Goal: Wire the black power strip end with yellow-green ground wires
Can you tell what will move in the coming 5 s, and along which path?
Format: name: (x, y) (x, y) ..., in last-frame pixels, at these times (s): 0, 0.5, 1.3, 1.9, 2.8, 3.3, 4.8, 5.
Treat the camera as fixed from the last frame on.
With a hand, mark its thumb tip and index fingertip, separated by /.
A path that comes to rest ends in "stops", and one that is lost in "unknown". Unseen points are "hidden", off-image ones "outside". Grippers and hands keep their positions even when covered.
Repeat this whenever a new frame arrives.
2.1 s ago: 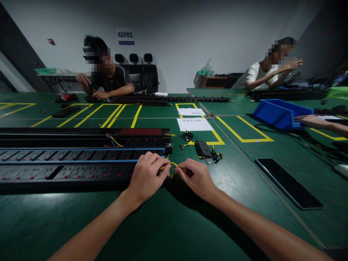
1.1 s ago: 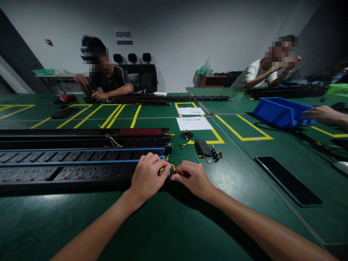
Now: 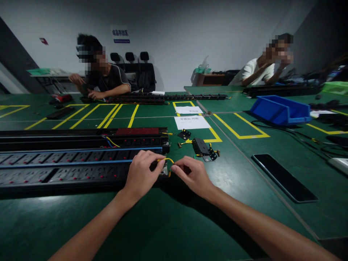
short yellow-green ground wire: (170, 159) (168, 164) (177, 161) (174, 162) stops
left hand: (163, 161)/(165, 159) (164, 163)/(166, 163) (155, 158)/(160, 152) (155, 158)/(160, 154) (155, 158)/(160, 154) (155, 158)/(160, 154) (158, 169)/(163, 160) (158, 169)/(162, 160)
right hand: (174, 166)/(175, 170) (175, 163)/(172, 167) (179, 161)/(178, 168) (179, 161)/(181, 166) (179, 161)/(182, 166) (179, 161)/(181, 166) (177, 164)/(179, 168) (176, 164)/(179, 169)

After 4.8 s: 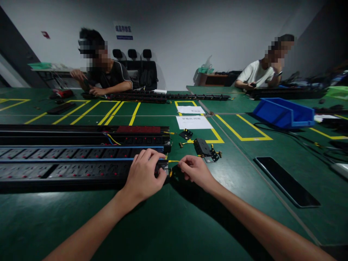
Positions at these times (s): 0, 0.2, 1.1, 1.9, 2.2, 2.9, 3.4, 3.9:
right hand: (178, 164)/(180, 168) (178, 164)/(180, 169) (175, 164)/(176, 171) (173, 162)/(171, 165) (173, 171)/(175, 166) (171, 170)/(173, 167) (170, 173)/(172, 170) (170, 173)/(172, 173)

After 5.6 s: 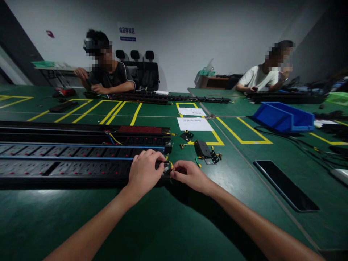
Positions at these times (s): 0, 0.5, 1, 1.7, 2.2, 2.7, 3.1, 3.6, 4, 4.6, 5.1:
right hand: (171, 174)/(172, 176) (172, 172)/(174, 175) (173, 172)/(175, 176) (175, 170)/(175, 176) (173, 173)/(171, 164) (173, 172)/(169, 164) (174, 171)/(168, 163) (174, 171)/(168, 163) (173, 172)/(168, 165) (172, 172)/(169, 165) (172, 171)/(171, 175)

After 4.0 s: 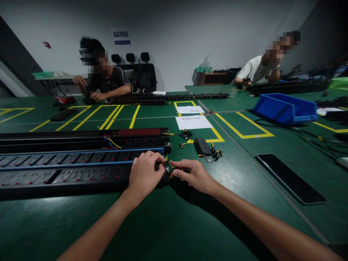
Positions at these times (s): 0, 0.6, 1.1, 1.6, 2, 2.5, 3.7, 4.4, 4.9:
left hand: (160, 165)/(163, 164) (160, 165)/(163, 163) (160, 164)/(163, 163) (160, 164)/(162, 163) (160, 165)/(163, 163) (160, 165)/(163, 163) (161, 165)/(163, 164) (166, 170)/(173, 168) (166, 169)/(173, 169)
right hand: (173, 172)/(168, 166) (172, 172)/(169, 166) (171, 171)/(172, 176) (171, 170)/(174, 177) (171, 172)/(174, 177) (171, 173)/(173, 177) (173, 174)/(174, 178) (173, 175)/(172, 178) (173, 175)/(175, 175)

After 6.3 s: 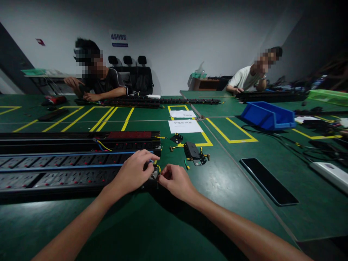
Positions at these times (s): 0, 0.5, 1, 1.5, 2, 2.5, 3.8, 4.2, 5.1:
short yellow-green ground wire: (159, 168) (159, 173) (159, 173) (159, 173) (158, 171) (160, 172) (162, 173) (165, 172) (171, 158)
left hand: (152, 162)/(159, 160) (164, 152)/(169, 150) (153, 156)/(157, 154) (164, 174)/(166, 173) (151, 176)/(152, 176) (155, 176)/(154, 176) (153, 161)/(151, 161) (151, 158)/(150, 159) (152, 162)/(151, 161)
right hand: (161, 178)/(163, 179) (175, 165)/(175, 168) (181, 167)/(175, 167) (163, 172)/(169, 168) (163, 179)/(163, 177) (163, 180)/(164, 179) (164, 177)/(162, 172) (169, 166)/(171, 170) (172, 163)/(171, 154)

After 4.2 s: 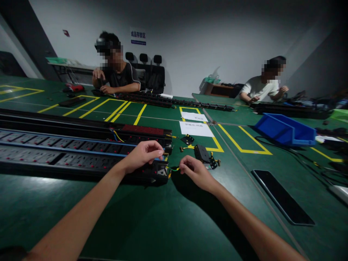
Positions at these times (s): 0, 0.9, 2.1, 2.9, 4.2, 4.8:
short yellow-green ground wire: (176, 169) (183, 156) (182, 161) (180, 162) (178, 165) (178, 165)
left hand: (166, 153)/(163, 154) (167, 157)/(164, 157) (167, 158)/(164, 157) (171, 168)/(171, 167) (173, 169)/(173, 169) (173, 170)/(174, 169)
right hand: (180, 164)/(182, 168) (184, 161)/(183, 152) (184, 159)/(181, 159) (178, 166)/(178, 163) (177, 167)/(177, 170) (177, 168)/(176, 169)

